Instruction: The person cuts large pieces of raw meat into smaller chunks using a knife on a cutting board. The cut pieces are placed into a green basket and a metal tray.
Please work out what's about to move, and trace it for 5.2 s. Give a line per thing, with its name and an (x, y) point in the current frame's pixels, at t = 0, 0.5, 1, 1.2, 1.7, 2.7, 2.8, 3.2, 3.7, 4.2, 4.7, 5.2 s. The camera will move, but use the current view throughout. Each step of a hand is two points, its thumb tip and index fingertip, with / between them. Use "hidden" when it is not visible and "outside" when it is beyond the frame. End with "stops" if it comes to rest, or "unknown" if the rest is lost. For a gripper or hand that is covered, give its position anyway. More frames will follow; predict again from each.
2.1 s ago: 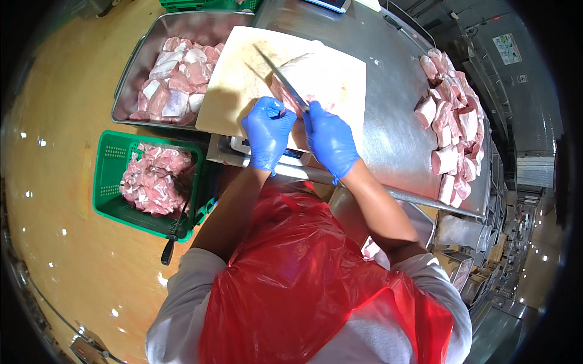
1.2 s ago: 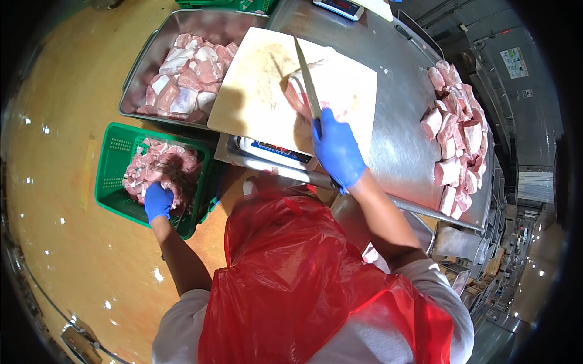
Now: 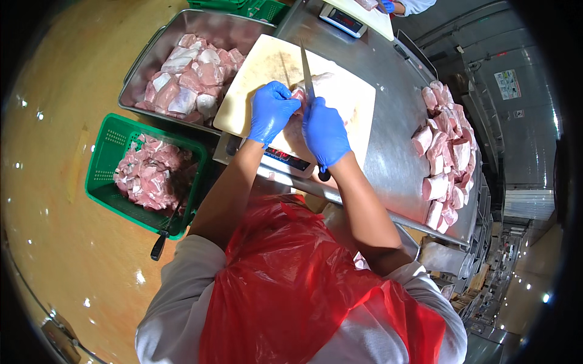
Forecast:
long knife with black handle: (311, 96) (335, 169) (352, 92) (369, 89) (348, 115) (357, 101) (330, 108) (328, 134) (342, 116) (322, 141) (334, 100) (336, 101)
small pink meat trimming: (297, 96) (226, 113) hidden hidden hidden hidden hidden hidden hidden hidden hidden hidden
thin strip of meat and fat: hidden hidden hidden hidden hidden hidden hidden (305, 104) (308, 104) (295, 102) (179, 123) hidden
left hand: (299, 98)/(292, 99) (211, 108)/(208, 105) (283, 95)/(284, 77) (293, 99)/(293, 90) (319, 72)/(320, 60) (289, 125)/(289, 110) (290, 128)/(293, 116) (255, 112)/(258, 105) (315, 102)/(315, 95) (290, 101)/(281, 94) (171, 118)/(172, 116) (222, 106)/(223, 90)
right hand: (307, 111)/(315, 112) (346, 197)/(353, 193) (346, 95)/(340, 100) (364, 94)/(355, 95) (349, 114)/(340, 112) (351, 110)/(346, 118) (328, 122)/(329, 128) (332, 152)/(339, 152) (340, 133)/(344, 136) (329, 164)/(334, 158) (334, 116)/(339, 114) (330, 114)/(336, 116)

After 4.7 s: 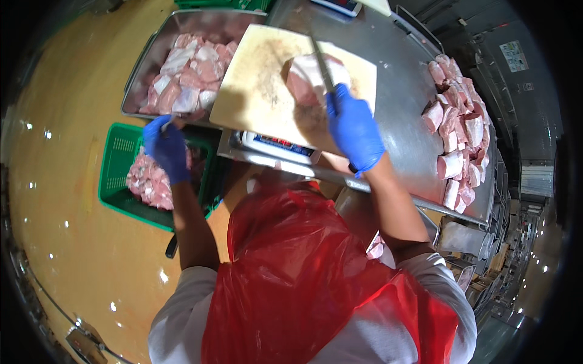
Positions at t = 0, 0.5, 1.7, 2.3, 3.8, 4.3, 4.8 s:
long knife with black handle: (328, 82) (331, 82) (343, 139) (307, 86) (336, 111) (359, 130) (235, 172)
rounded pork chunk with white fat cap: (317, 80) (317, 80) (317, 80) (317, 80) hidden (329, 86) (318, 86)
left hand: (169, 121)/(170, 118) (216, 102)/(214, 86) (241, 97)/(242, 94) (294, 91)/(285, 92) (352, 86)/(359, 78) (320, 83)/(325, 70) (223, 161)/(218, 135)
right hand: (329, 98)/(335, 96) (326, 96)/(334, 98) (357, 158)/(364, 155) (309, 104)/(319, 103) (333, 115)/(337, 108) (383, 137)/(383, 131) (260, 189)/(259, 174)

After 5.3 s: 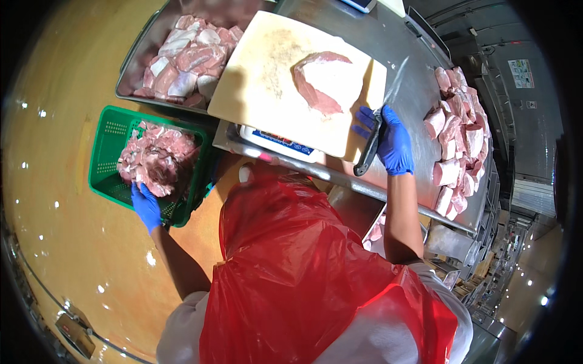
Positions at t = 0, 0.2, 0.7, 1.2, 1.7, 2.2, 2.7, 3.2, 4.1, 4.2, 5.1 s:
long knife with black handle: (382, 114) (356, 70) (427, 145) (416, 216) (416, 245) (418, 239) (432, 161) (412, 151) (297, 87) (305, 98) (321, 111)
rounded pork chunk with white fat cap: (325, 82) (316, 67) (177, 76) hidden hidden hidden hidden hidden hidden hidden hidden
long pork loin piece with white fat cap: (446, 173) (446, 173) (446, 173) (446, 173) (444, 168) (421, 185) (336, 88) (320, 78) (323, 74) (320, 77) (332, 86)
small fatty meat trimming: hidden hidden hidden hidden hidden hidden hidden hidden (292, 99) (292, 104) (304, 117)
left hand: (142, 184)/(133, 181) (140, 162)/(139, 158) (260, 128)/(259, 113) (437, 177)/(445, 169) (437, 177)/(445, 153) (421, 183)/(416, 182) (362, 118)/(349, 97) (173, 128)/(174, 118) (293, 105)/(289, 110) (291, 107)/(287, 114) (310, 125)/(304, 116)
right hand: (385, 106)/(373, 108) (363, 60)/(350, 63) (427, 148)/(419, 144) (412, 218)/(406, 217) (413, 246)/(410, 243) (418, 238)/(413, 237) (428, 167)/(423, 167) (410, 154)/(403, 159) (309, 103)/(314, 96) (320, 115)/(323, 108) (338, 121)/(338, 115)

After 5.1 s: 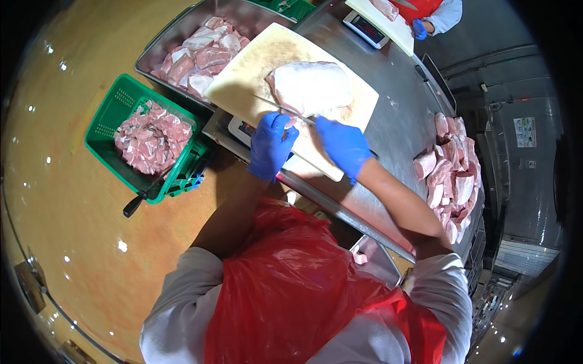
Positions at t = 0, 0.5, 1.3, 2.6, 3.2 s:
long knife with black handle: (307, 120) (384, 115) (359, 131) (322, 90) (276, 100)
long pork loin piece with white fat cap: (310, 88) (310, 88) (310, 88) (296, 82) (287, 80)
left hand: (294, 130)/(290, 120) (200, 96)/(187, 75) (281, 87)/(274, 78) (279, 105)/(271, 97) (278, 115)/(271, 115)
right hand: (321, 132)/(322, 127) (379, 127)/(379, 129) (356, 146)/(355, 153) (321, 97)/(320, 101) (293, 126)/(297, 118)

